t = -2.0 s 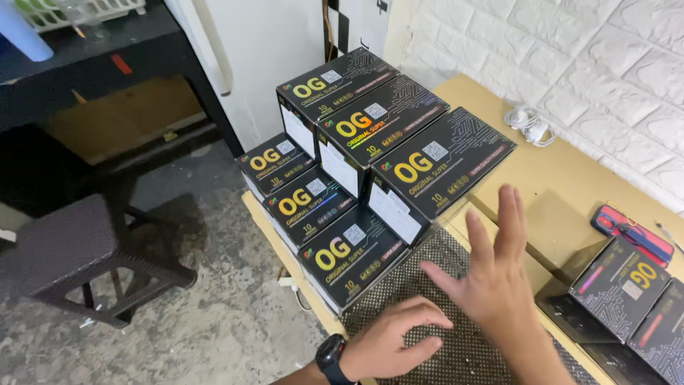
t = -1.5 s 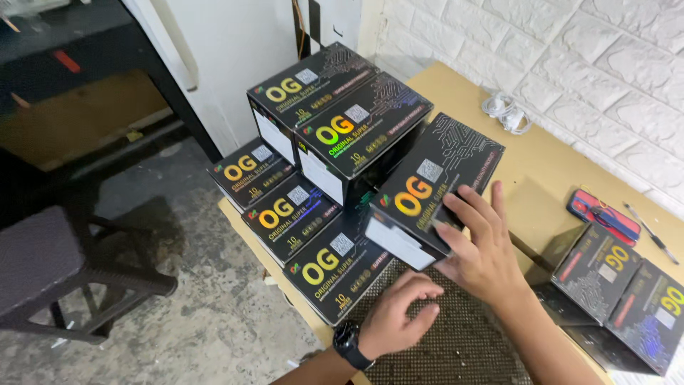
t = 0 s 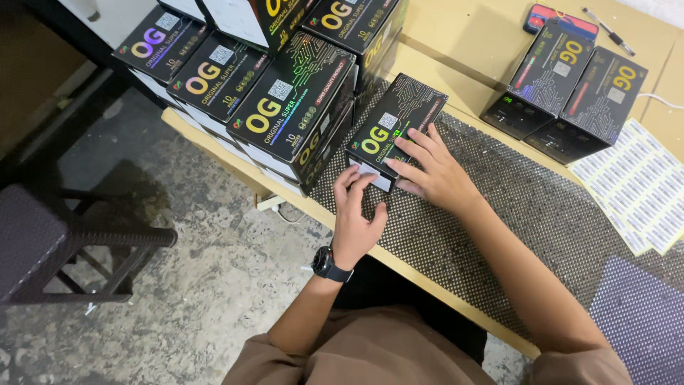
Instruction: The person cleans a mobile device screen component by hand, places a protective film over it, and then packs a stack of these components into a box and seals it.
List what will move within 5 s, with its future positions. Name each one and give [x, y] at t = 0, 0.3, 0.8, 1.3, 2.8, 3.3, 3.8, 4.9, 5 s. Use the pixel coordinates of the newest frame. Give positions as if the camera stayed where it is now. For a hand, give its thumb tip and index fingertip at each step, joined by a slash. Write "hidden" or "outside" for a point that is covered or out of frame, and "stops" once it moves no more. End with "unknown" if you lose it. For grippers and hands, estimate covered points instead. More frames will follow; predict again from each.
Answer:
sheet of barcode stickers: [636, 184] [636, 184] [636, 184] [645, 194] [492, 223] [505, 224] [505, 240] [500, 242] [492, 239]
left hand: [384, 208]/[377, 182] [386, 208]/[370, 178] [404, 192]/[353, 143] [402, 190]/[354, 142] [440, 222]/[449, 218] [435, 218]/[449, 209] [462, 265]/[439, 208] [504, 292]/[501, 291] [502, 293]/[499, 293]
right hand: [393, 189]/[388, 167] [398, 189]/[390, 169] [529, 213]/[533, 201] [600, 240]/[617, 223] [480, 287]/[523, 257] [484, 310]/[505, 276] [507, 286]/[512, 272] [500, 290]/[522, 276] [499, 288]/[513, 278]

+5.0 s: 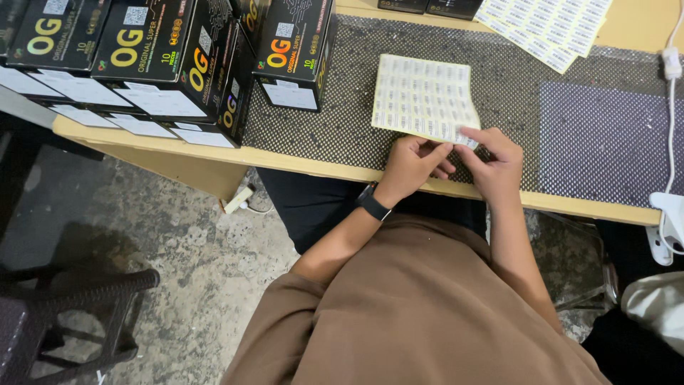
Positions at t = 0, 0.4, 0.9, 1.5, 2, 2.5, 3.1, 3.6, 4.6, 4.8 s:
sheet of barcode stickers: [424, 99] [411, 99] [410, 102] [423, 113] [417, 117] [421, 114] stops
pair of small barcode stickers: hidden hidden hidden [461, 161] [558, 196] [611, 216] [609, 213] [611, 214] [603, 217] [600, 216]
left hand: [455, 149]/[455, 154] [450, 158]/[451, 164] [451, 162]/[454, 167] [448, 172]/[448, 168] [440, 179]/[446, 186] [437, 175]/[443, 182] stops
right hand: [455, 152]/[463, 135] [456, 157]/[453, 148] [451, 161]/[456, 152] [466, 168]/[471, 166] [562, 210]/[570, 206] [609, 226]/[622, 219] [604, 225]/[620, 217] [603, 225]/[624, 213] [592, 229]/[599, 215] [591, 227]/[597, 215]

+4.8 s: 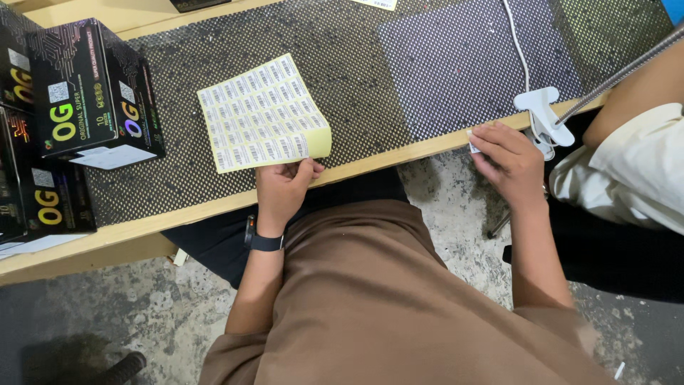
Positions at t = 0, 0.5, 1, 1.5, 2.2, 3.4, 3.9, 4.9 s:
sheet of barcode stickers: [263, 114] [262, 116] [262, 115] [262, 117] [276, 128] [261, 137] [267, 136] [282, 135]
left hand: [310, 167]/[316, 170] [310, 167]/[317, 175] [310, 166]/[317, 173] [309, 168]/[317, 173] [305, 168]/[306, 146] [309, 168]/[294, 141] [314, 179]/[310, 151] [329, 171]/[332, 155]
right hand: [471, 156]/[469, 145] [475, 150]/[468, 148] [473, 166]/[489, 128] [458, 170]/[463, 139] [319, 162]/[317, 112] [325, 153]/[316, 133] [325, 156]/[326, 145] [341, 143]/[341, 140]

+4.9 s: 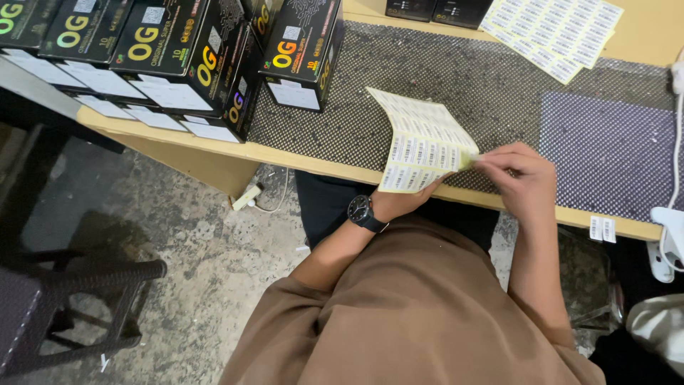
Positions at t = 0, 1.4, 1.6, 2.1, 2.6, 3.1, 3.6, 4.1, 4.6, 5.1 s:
sheet of barcode stickers: [424, 142] [408, 138] stops
pair of small barcode stickers: [470, 159] [582, 225] stops
left hand: [440, 192]/[454, 178] [437, 186]/[434, 155] [437, 186]/[433, 156] [433, 187]/[434, 164] [438, 188]/[433, 157] [438, 187]/[434, 157] [439, 188]/[436, 156] [439, 187]/[435, 156] [439, 188]/[435, 156] [438, 188]/[441, 166]
right hand: [480, 171]/[483, 167] [582, 237]/[608, 219] [580, 238]/[606, 219] [574, 236]/[585, 225] [577, 237]/[588, 224] [575, 238]/[583, 224] [574, 238]/[577, 226] [573, 240]/[577, 225] [562, 246]/[588, 216] [563, 244]/[574, 225]

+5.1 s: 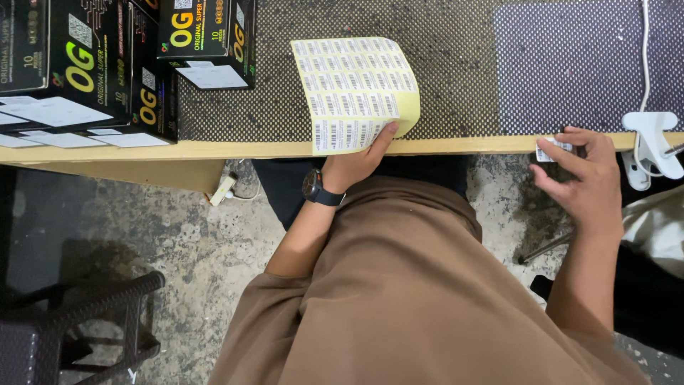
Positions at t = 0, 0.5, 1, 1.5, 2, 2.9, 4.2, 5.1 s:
left hand: [396, 139]/[392, 115] [397, 139]/[383, 105] [396, 138]/[382, 104] [397, 139]/[384, 104] [397, 139]/[383, 104] [397, 138]/[382, 105] [397, 138]/[383, 104] [396, 137]/[386, 109]
right hand: [534, 170]/[542, 148] [537, 168]/[542, 150] [537, 171]/[548, 141] [535, 172]/[546, 147] [537, 169]/[545, 146] [540, 170]/[544, 151] [549, 167]/[548, 152] [544, 170]/[552, 142]

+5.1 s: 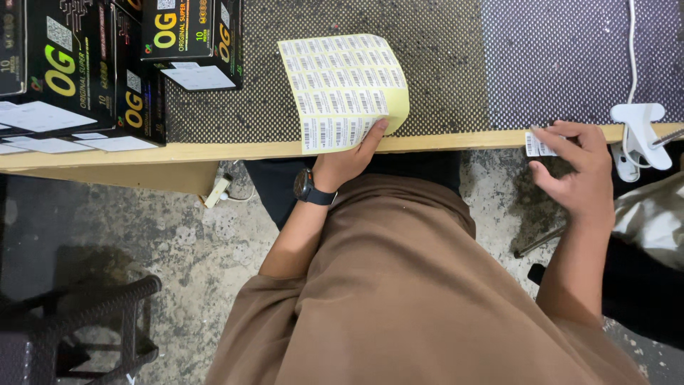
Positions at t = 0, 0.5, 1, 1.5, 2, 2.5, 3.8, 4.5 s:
sheet of barcode stickers: [343, 91] [341, 93] [341, 93] [342, 93] [343, 92] [347, 91] [360, 61] [362, 86]
left hand: [387, 137]/[376, 109] [386, 137]/[371, 103] [387, 138]/[370, 102] [389, 136]/[372, 102] [388, 136]/[373, 102] [388, 136]/[379, 105] [374, 110]/[358, 73] [385, 129]/[378, 84]
right hand: [534, 166]/[542, 137] [549, 159]/[553, 130] [533, 152]/[543, 124] [536, 163]/[542, 143] [591, 166]/[606, 152] [453, 149]/[448, 131] [403, 85]/[414, 60] [418, 86]/[419, 69]

